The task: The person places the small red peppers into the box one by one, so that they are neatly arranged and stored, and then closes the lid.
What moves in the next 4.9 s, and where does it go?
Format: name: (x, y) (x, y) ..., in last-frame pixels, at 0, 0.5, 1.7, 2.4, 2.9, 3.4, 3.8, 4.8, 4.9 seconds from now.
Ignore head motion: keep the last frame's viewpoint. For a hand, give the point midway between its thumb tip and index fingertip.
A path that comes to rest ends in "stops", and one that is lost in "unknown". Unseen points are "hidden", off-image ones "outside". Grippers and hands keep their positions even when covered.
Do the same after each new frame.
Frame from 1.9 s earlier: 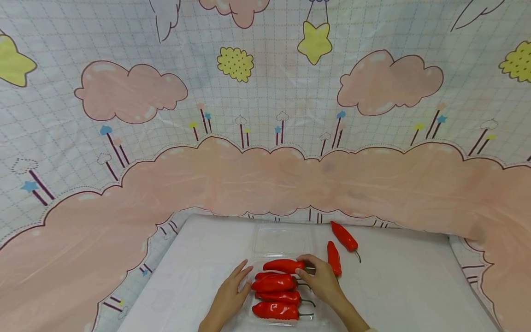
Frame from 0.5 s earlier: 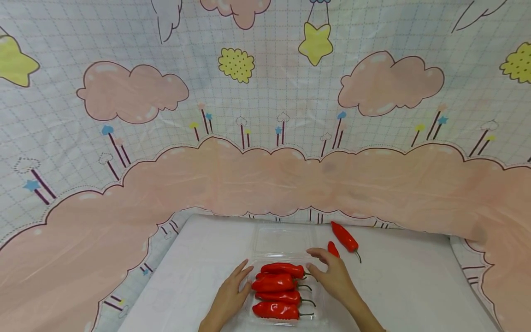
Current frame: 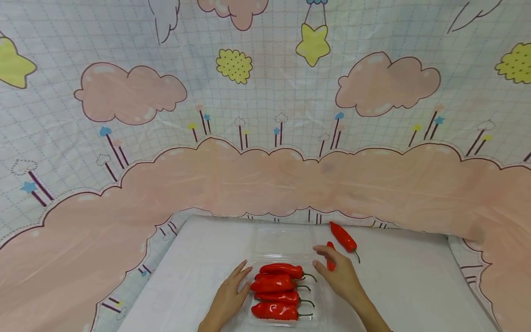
right hand: (308, 255) (315, 252) (342, 240) (345, 242) stops

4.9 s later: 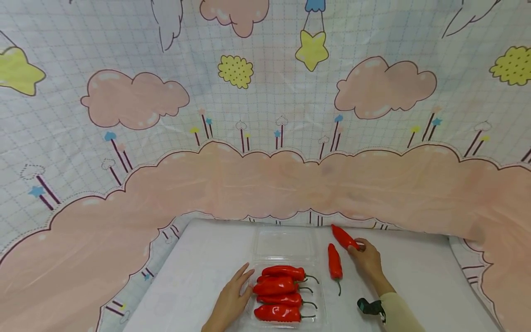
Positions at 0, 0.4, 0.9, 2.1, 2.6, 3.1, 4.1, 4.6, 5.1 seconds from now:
plump red pepper: (344, 238) (346, 238) (345, 236) (343, 242) (339, 246) (333, 248) (319, 255) (310, 265) (302, 276)
right hand: (347, 244) (349, 244) (350, 243) (349, 249) (345, 252) (339, 255) (325, 262) (317, 270) (308, 279)

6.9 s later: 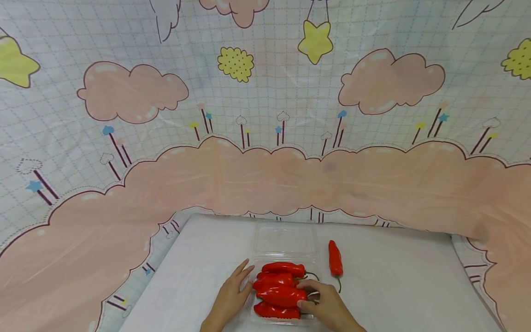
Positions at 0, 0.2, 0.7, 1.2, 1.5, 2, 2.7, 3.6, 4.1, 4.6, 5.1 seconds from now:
right hand: (291, 296) (290, 295) (291, 294) (300, 281) (304, 276) (314, 267) (321, 258) (329, 253) (330, 256) stops

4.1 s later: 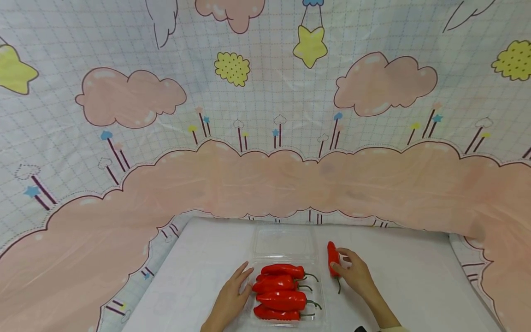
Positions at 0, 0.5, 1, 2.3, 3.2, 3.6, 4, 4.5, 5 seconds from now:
long red pepper: (334, 259) (334, 259) (334, 258) (334, 250) (331, 246) (326, 248) (320, 253) (316, 258) (308, 266)
right hand: (328, 257) (329, 257) (328, 259) (333, 256) (330, 253) (325, 255) (321, 259) (316, 264) (311, 267)

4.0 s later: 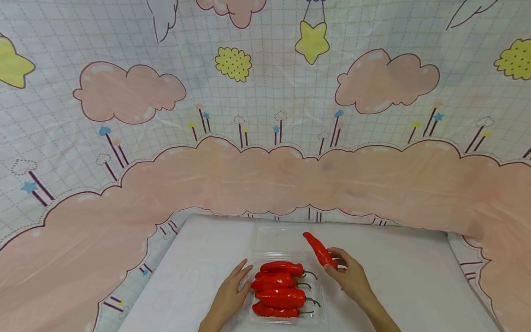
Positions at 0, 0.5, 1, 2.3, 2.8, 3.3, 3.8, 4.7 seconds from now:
long red pepper: (320, 251) (316, 256) (307, 264) (292, 285) (287, 294) (282, 297) (279, 307) (278, 306)
right hand: (320, 257) (316, 262) (311, 265) (296, 284) (292, 290) (289, 297) (287, 305) (286, 310)

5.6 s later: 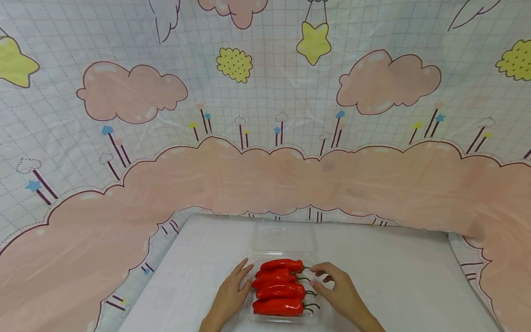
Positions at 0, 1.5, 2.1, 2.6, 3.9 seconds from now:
clear plastic box with hinged lid: (284, 274) (285, 267) (285, 265) (285, 265) (287, 261)
right hand: (304, 275) (320, 252) (316, 241) (312, 242) (313, 238)

